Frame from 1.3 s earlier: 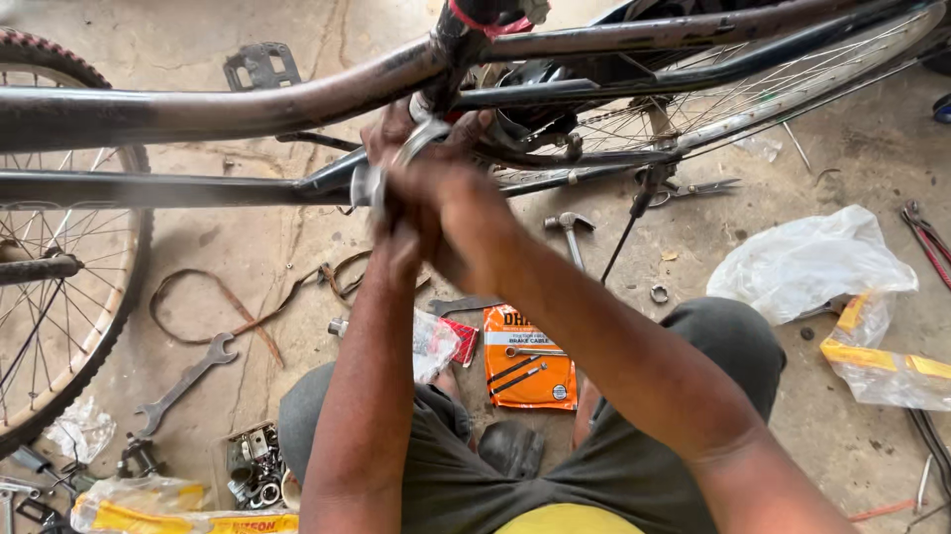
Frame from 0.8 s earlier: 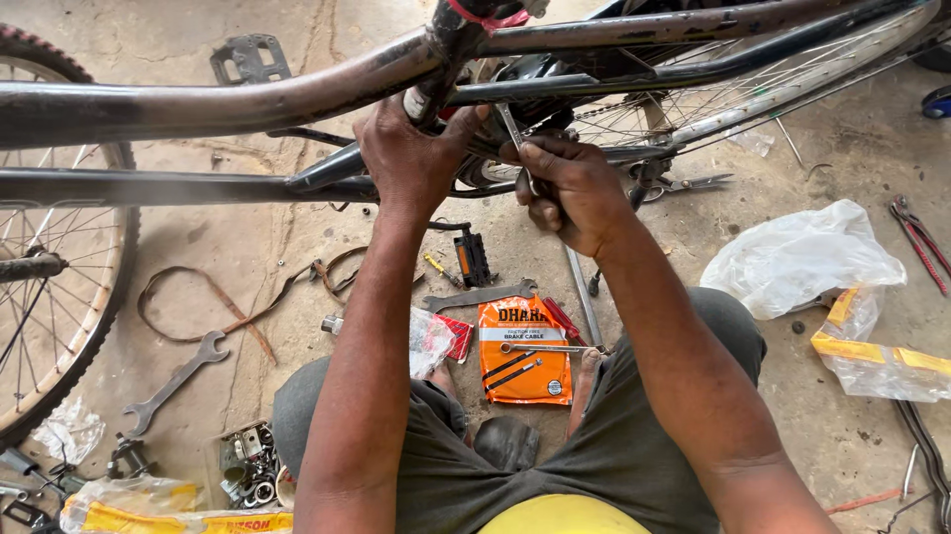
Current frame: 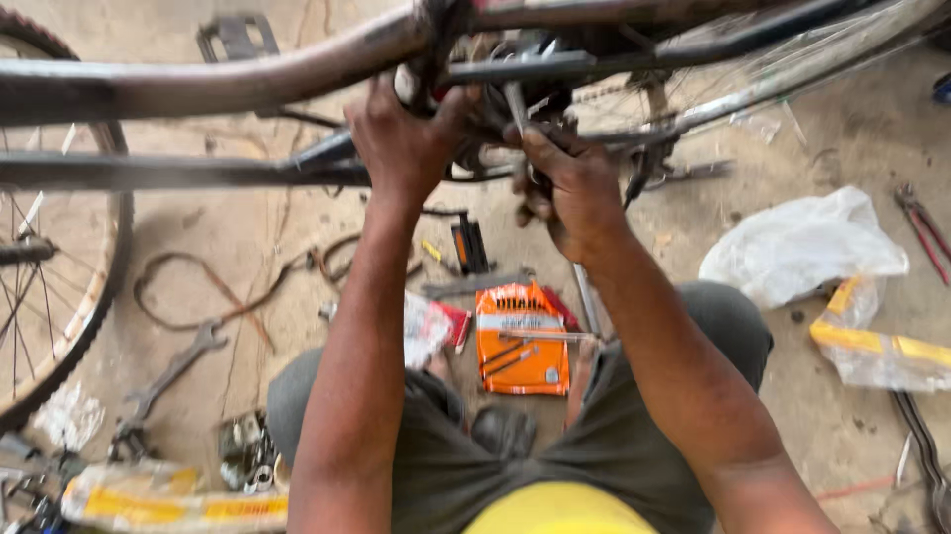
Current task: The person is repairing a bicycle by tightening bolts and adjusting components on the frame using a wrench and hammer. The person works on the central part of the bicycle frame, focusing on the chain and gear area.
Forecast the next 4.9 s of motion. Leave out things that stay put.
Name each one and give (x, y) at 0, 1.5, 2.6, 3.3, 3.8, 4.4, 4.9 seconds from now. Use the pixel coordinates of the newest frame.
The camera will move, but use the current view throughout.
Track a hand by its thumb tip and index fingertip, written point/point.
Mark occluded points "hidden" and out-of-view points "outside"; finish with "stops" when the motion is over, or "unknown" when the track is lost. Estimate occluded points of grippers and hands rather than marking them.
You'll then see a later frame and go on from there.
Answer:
small silver wrench: (525, 131) (519, 129) (422, 127) (525, 124) (513, 124) (502, 129) (558, 209)
left hand: (468, 94)/(425, 89) (473, 89)/(424, 72) (443, 82)/(411, 67) (478, 86)/(428, 66) (478, 87)/(424, 66) (450, 96)/(412, 75) (436, 66)/(418, 67)
right hand: (526, 145)/(505, 151) (536, 131)/(514, 140) (434, 90)/(412, 97) (535, 126)/(518, 134) (529, 130)/(509, 139) (498, 161)/(483, 154) (546, 208)/(545, 213)

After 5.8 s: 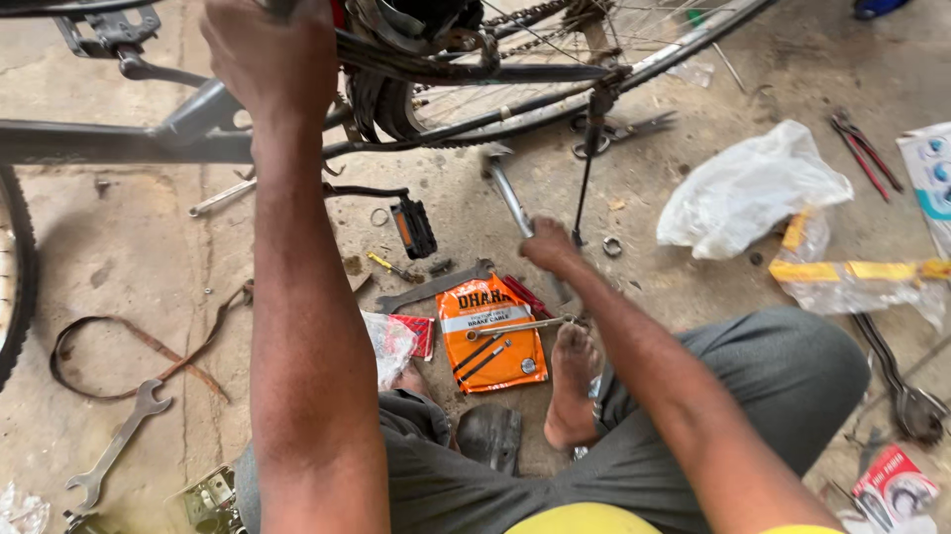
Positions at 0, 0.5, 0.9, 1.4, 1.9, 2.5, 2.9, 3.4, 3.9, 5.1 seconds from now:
small silver wrench: (559, 243) (590, 219) (597, 206) (609, 204) (587, 216) (484, 219) (498, 105) (455, 90) (429, 112) (421, 112)
steel claw hammer: (513, 205) (595, 193) (586, 166) (594, 169) (569, 182) (473, 310) stops
black bicycle: (290, 30) outside outside outside outside (310, 50) (301, 69) (306, 82) (310, 71) (310, 70)
left hand: outside/(304, 24) outside outside outside outside (386, 69)/(316, 46) (369, 67)/(315, 58) (370, 75)/(342, 84) (379, 70)/(352, 73) (380, 71)/(350, 62)
right hand: (520, 248)/(528, 233) (582, 210)/(597, 228) (578, 199)/(596, 217) (599, 206)/(615, 224) (576, 212)/(594, 230) (480, 228)/(479, 219) (501, 124)/(490, 99) (478, 106)/(466, 97) (446, 107)/(424, 117) (438, 113)/(413, 133)

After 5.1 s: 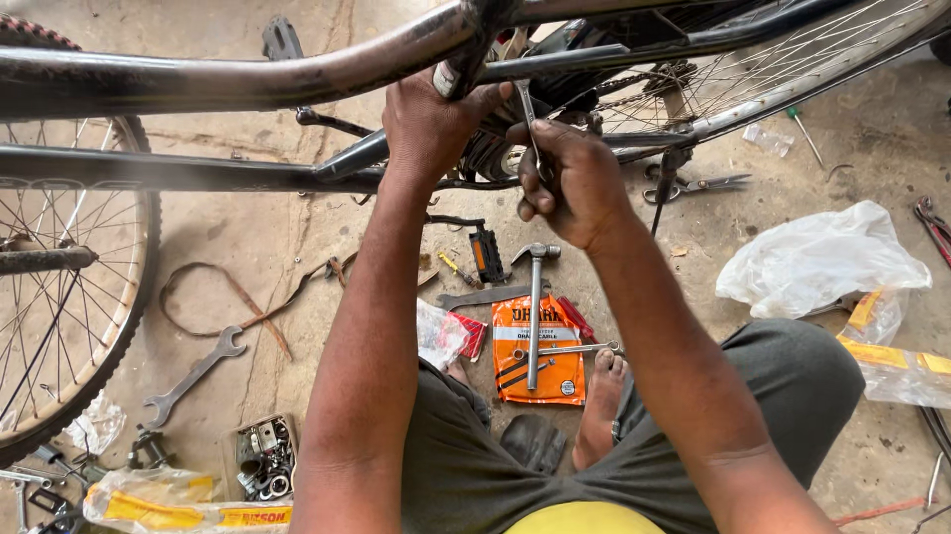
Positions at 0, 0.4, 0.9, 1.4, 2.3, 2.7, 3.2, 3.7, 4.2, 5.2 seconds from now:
small silver wrench: (532, 128) (476, 140) (549, 115) (542, 118) (512, 144) (552, 116) (498, 120) (543, 125) (517, 118) (447, 182)
black bicycle: (450, 83) (445, 82) (456, 77) (461, 80) (465, 77) (453, 80) (450, 81) (448, 84) (447, 82) (465, 70)
left hand: (506, 91)/(481, 82) (473, 92)/(457, 90) (506, 82)/(475, 82) (512, 84)/(487, 82) (504, 93)/(480, 87) (508, 83)/(483, 78) (478, 91)/(461, 93) (503, 85)/(479, 74) (485, 94)/(466, 91) (415, 93)/(394, 100)
right hand: (547, 130)/(521, 144) (470, 127)/(447, 129) (559, 113)/(540, 127) (548, 121)/(524, 135) (526, 151)/(505, 145) (566, 120)/(543, 134) (497, 98)/(475, 102) (558, 128)/(539, 146) (516, 106)/(489, 113) (472, 216)/(461, 201)

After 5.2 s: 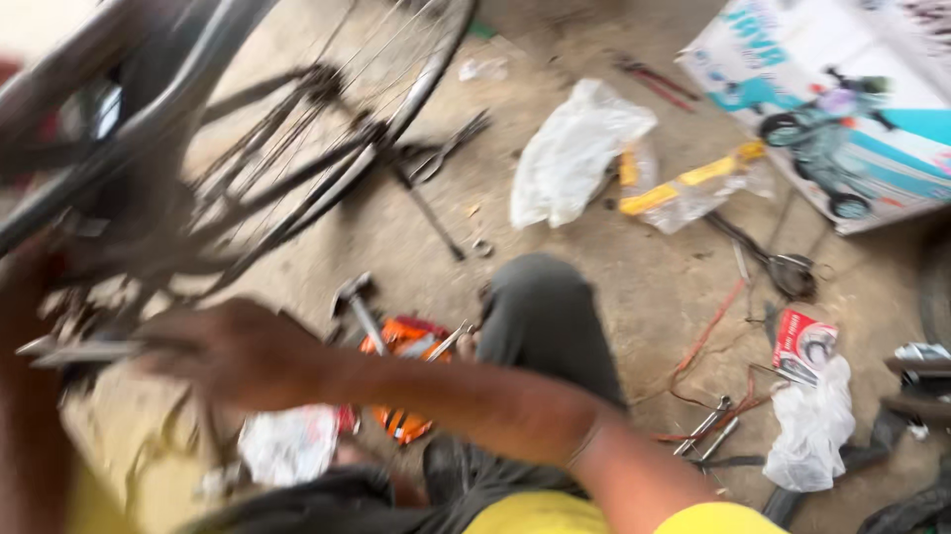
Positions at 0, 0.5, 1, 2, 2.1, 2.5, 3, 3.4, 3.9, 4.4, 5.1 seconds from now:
small silver wrench: (92, 352) (141, 234) (171, 212) (143, 257) (151, 254) (52, 269) (175, 227) (97, 269) (83, 267) (177, 219) (181, 224)
black bicycle: (104, 185) outside (23, 253) (45, 242) (42, 244) (59, 225) (40, 243) (54, 236) (60, 231) (38, 243) (38, 245)
left hand: (53, 246)/(37, 264) (40, 247)/(10, 266) (102, 215)/(69, 234) (97, 219)/(74, 214) (100, 216)/(74, 213) (77, 221)/(79, 214) (114, 214)/(70, 216) (105, 211)/(68, 210) (97, 217)/(89, 222) (114, 211)/(80, 221) (114, 213)/(72, 219)
right hand: (149, 366)/(142, 348) (178, 250)/(168, 232) (189, 213)/(188, 218) (150, 256)/(137, 276) (162, 252)/(148, 273) (53, 229)/(9, 256) (181, 226)/(184, 244) (114, 290)/(85, 302) (54, 233)/(41, 254) (185, 220)/(197, 238) (206, 226)/(207, 245)

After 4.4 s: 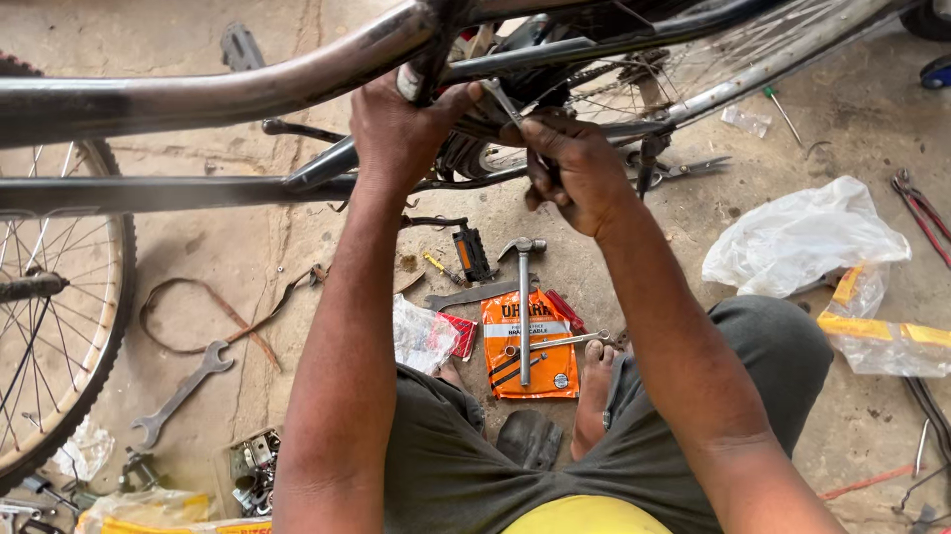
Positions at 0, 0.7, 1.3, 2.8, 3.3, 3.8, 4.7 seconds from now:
small silver wrench: (517, 119) (511, 124) (494, 133) (493, 123) (505, 126) (470, 127) (508, 125)
left hand: (475, 89)/(445, 85) (474, 91)/(441, 80) (459, 99)/(426, 84) (467, 94)/(440, 84) (472, 91)/(440, 88) (457, 89)/(433, 77) (471, 86)/(439, 78)
right hand: (527, 123)/(513, 141) (532, 135)/(510, 150) (494, 161)/(471, 169) (490, 116)/(462, 134) (527, 134)/(498, 152) (475, 134)/(443, 140) (527, 131)/(493, 149)

